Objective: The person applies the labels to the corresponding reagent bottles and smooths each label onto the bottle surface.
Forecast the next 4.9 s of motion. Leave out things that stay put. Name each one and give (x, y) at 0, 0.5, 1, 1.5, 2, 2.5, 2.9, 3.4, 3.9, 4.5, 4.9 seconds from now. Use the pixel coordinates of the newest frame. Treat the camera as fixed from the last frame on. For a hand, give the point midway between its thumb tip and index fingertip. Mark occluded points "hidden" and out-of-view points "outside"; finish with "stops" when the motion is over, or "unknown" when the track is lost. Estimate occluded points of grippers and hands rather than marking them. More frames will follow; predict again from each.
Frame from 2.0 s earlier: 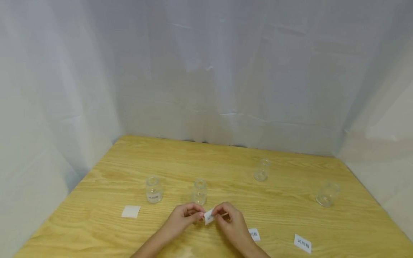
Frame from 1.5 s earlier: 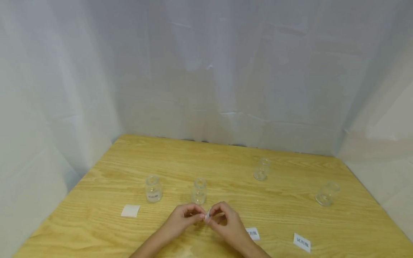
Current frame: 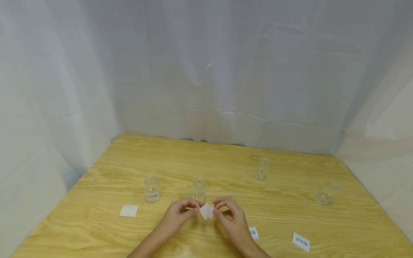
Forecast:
label backing paper: (204, 211) (200, 211) (194, 207) (184, 220) (182, 221) (182, 221) (186, 222) stops
left hand: (196, 206) (191, 205) (183, 200) (174, 210) (173, 211) (173, 209) (187, 200) (207, 211) (206, 212) stops

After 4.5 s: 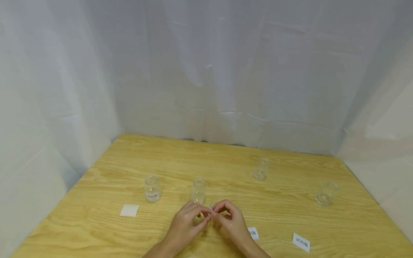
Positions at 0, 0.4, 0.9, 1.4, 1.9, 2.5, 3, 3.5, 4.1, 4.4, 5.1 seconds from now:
white printed label: (210, 209) (210, 209) (211, 207) (206, 205) (199, 203) (198, 201) stops
left hand: (205, 213) (206, 214) (202, 206) (196, 203) (188, 200) (189, 194) (188, 197) (188, 196) (188, 196) (187, 196) (189, 189)
right hand: (207, 209) (208, 210) (212, 201) (207, 203) (201, 200) (199, 198) (200, 198) (199, 197) (200, 197) (201, 197) (197, 191)

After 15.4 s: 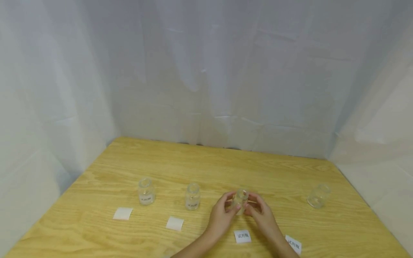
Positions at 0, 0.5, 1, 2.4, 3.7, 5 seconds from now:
white printed label: (243, 237) (243, 237) (243, 237) (241, 232) (241, 226) (240, 225)
left hand: (232, 195) (230, 197) (233, 223) (232, 229) (230, 220) (230, 220)
right hand: (238, 196) (240, 195) (244, 217) (238, 229) (238, 216) (237, 219)

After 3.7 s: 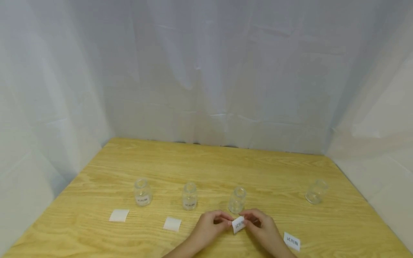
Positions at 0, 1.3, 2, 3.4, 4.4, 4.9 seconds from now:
white printed label: (239, 224) (238, 223) (237, 222) (240, 219) (243, 211) (244, 211)
label backing paper: hidden hidden hidden (232, 219) (225, 210) (229, 235)
left hand: (228, 218) (228, 218) (231, 224) (223, 212) (213, 206) (216, 225)
right hand: (236, 214) (235, 218) (231, 221) (238, 215) (244, 208) (245, 207)

